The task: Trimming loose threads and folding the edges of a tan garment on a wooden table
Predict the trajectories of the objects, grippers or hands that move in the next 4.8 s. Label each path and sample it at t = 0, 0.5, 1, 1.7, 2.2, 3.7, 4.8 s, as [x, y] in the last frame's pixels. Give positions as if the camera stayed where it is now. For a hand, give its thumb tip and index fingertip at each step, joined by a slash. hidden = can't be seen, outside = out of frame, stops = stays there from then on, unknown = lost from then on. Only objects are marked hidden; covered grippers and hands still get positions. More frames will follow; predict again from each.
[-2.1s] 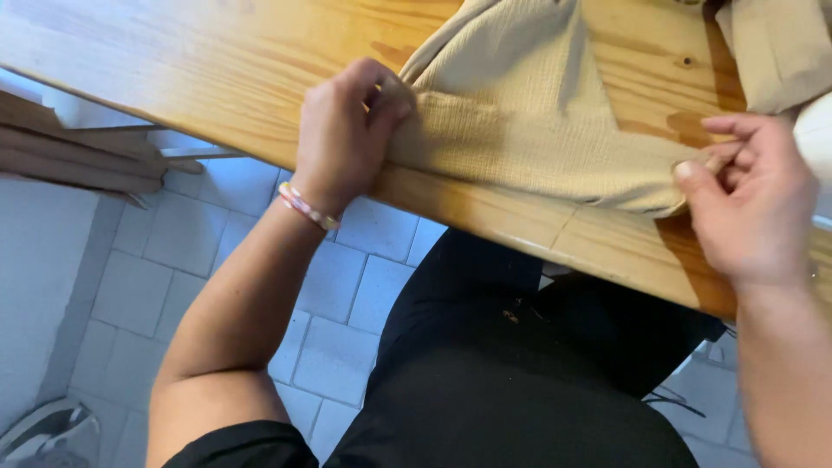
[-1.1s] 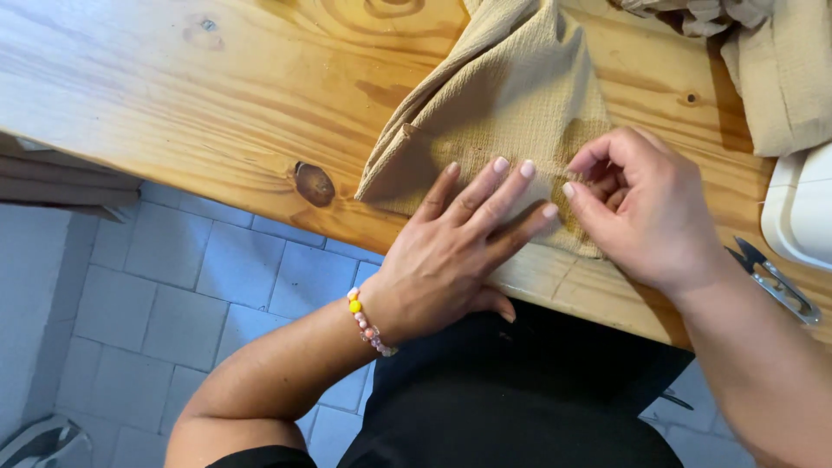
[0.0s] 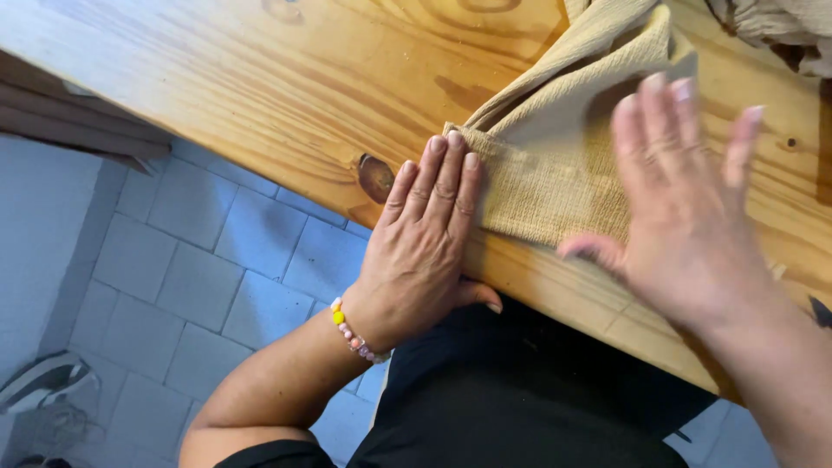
tan textured garment: [572, 130] [592, 150] [604, 141] [644, 128] outside [612, 177] [601, 182]
left hand: [519, 313]/[478, 162] [459, 161]/[456, 129] [463, 78]/[467, 69] [447, 42]/[411, 11] outside [498, 354]/[561, 216] [460, 341]/[450, 165]
right hand: [556, 241]/[625, 98] [703, 280]/[747, 224] [740, 257]/[774, 252] [818, 245]/outside outside [632, 412]/[666, 279] [639, 433]/[685, 299]

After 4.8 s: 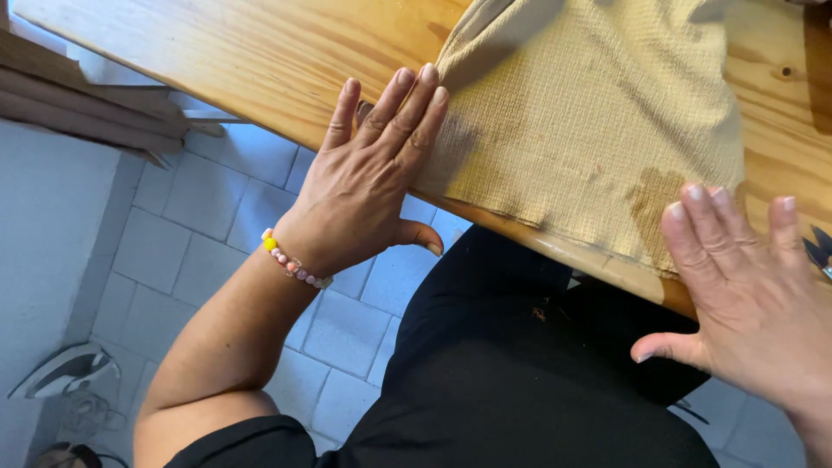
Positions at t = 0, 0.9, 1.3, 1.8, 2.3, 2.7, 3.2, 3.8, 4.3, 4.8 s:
left hand: [456, 269]/[443, 98] [437, 283]/[451, 142] [433, 271]/[435, 130] [452, 234]/[435, 92] [446, 251]/[433, 107] [462, 173]/[490, 147] [469, 167]/[472, 153] [475, 135]/[473, 139] [490, 135]/[488, 140] [481, 148]/[463, 164]
right hand: [637, 362]/[675, 215] [654, 372]/[684, 266] [677, 349]/[717, 271] [739, 328]/[761, 266] [691, 296]/[704, 259] [637, 240]/[649, 201] [622, 217]/[634, 210] [648, 195]/[659, 197] [680, 183]/[673, 194] [663, 197]/[653, 208]

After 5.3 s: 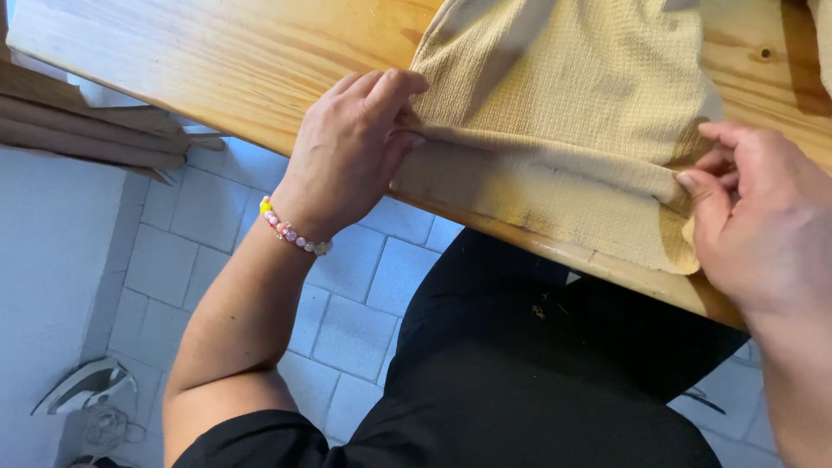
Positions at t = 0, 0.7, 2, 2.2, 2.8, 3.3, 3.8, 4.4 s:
tan textured garment: [566, 104] [566, 110] outside outside outside outside outside [530, 4]
left hand: [406, 138]/[419, 94] [391, 144]/[401, 145] [413, 46]/[391, 45] [537, 27]/[515, 34] outside outside unknown
right hand: [689, 167]/[706, 130] [710, 207]/[675, 188] outside outside outside outside outside [790, 37]/outside

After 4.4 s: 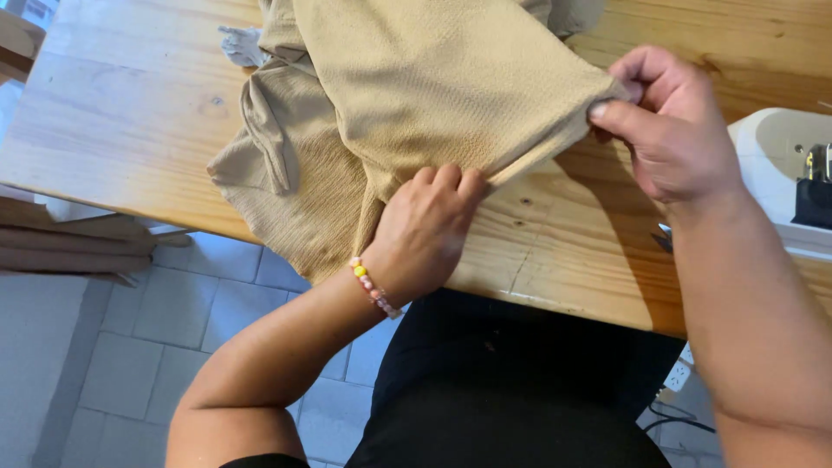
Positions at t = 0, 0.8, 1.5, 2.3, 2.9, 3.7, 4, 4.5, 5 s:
tan textured garment: [416, 104] [404, 173] [398, 189] [398, 187] [406, 180] [412, 169] [407, 168] stops
metal thread snips: [663, 239] [691, 242] [573, 238] [533, 265] [548, 242] [600, 227] [590, 233] [620, 231] [563, 255]
left hand: [465, 209]/[471, 199] [449, 285]/[426, 279] [431, 285]/[438, 281] [439, 286]/[463, 270] [468, 275]/[483, 263] [505, 261]/[516, 253] [517, 267]/[528, 254] [481, 257]/[492, 244] [480, 265]/[493, 250]
right hand: [591, 108]/[606, 84] [713, 260]/[701, 232] [554, 267]/[541, 235] [494, 270]/[501, 271] [500, 263]/[514, 263] [558, 217]/[573, 227] [557, 236]/[565, 240] [567, 218]/[584, 230] [515, 257]/[510, 251]

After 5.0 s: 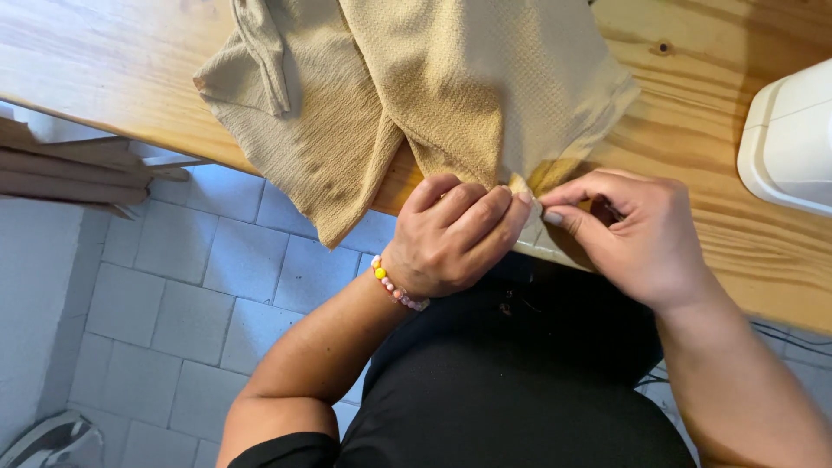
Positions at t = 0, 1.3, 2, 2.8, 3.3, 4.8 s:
tan textured garment: [429, 91] [428, 53] [432, 83] [425, 73] [426, 74] [416, 12]
metal thread snips: [606, 211] [587, 225] [606, 246] [620, 220] [601, 218] hidden
left hand: [512, 215]/[528, 199] [506, 214]/[518, 202] [493, 221]/[493, 235] [501, 186]/[521, 188] [506, 189]/[503, 216] [490, 177]/[469, 203]
right hand: [546, 211]/[542, 204] [543, 201]/[560, 172] [603, 192]/[587, 188] [540, 201]/[566, 179] [549, 181]/[548, 188] [548, 211]/[549, 213]

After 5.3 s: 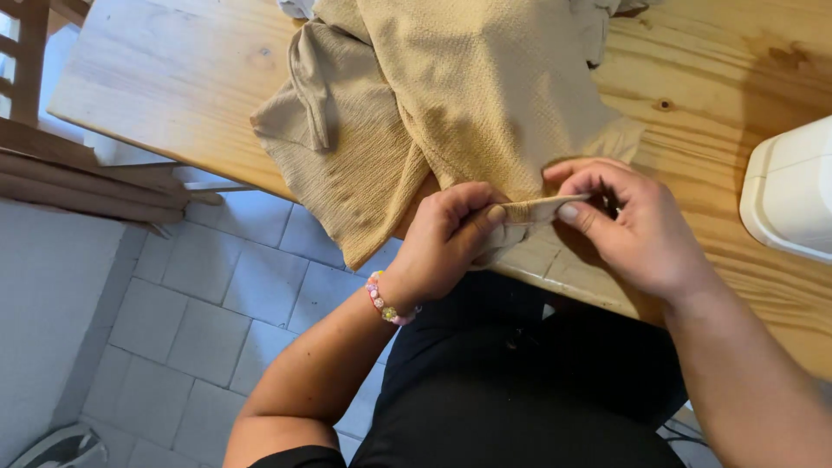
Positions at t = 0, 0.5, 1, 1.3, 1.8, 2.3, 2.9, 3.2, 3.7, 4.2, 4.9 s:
metal thread snips: [608, 204] [627, 202] [617, 252] [681, 236] [721, 233] [636, 250] [694, 224] [709, 227] [696, 228] [777, 208] [743, 228]
left hand: [505, 210]/[495, 229] [540, 213]/[534, 219] [545, 207]/[524, 242] [532, 203]/[505, 236] [538, 206]/[524, 233] [542, 207]/[531, 232] [542, 240]/[540, 234] [506, 214]/[513, 204] [538, 219]/[512, 183] [501, 194]/[533, 170] [619, 231]/[569, 216]
right hand: [565, 209]/[564, 204] [581, 204]/[581, 206] [565, 221]/[563, 225] [626, 220]/[634, 227] [649, 218]/[664, 228] [580, 224]/[588, 233] [648, 200]/[662, 205] [672, 196]/[683, 201] [628, 215]/[633, 222] [808, 173]/[774, 187] [727, 205]/[701, 222]

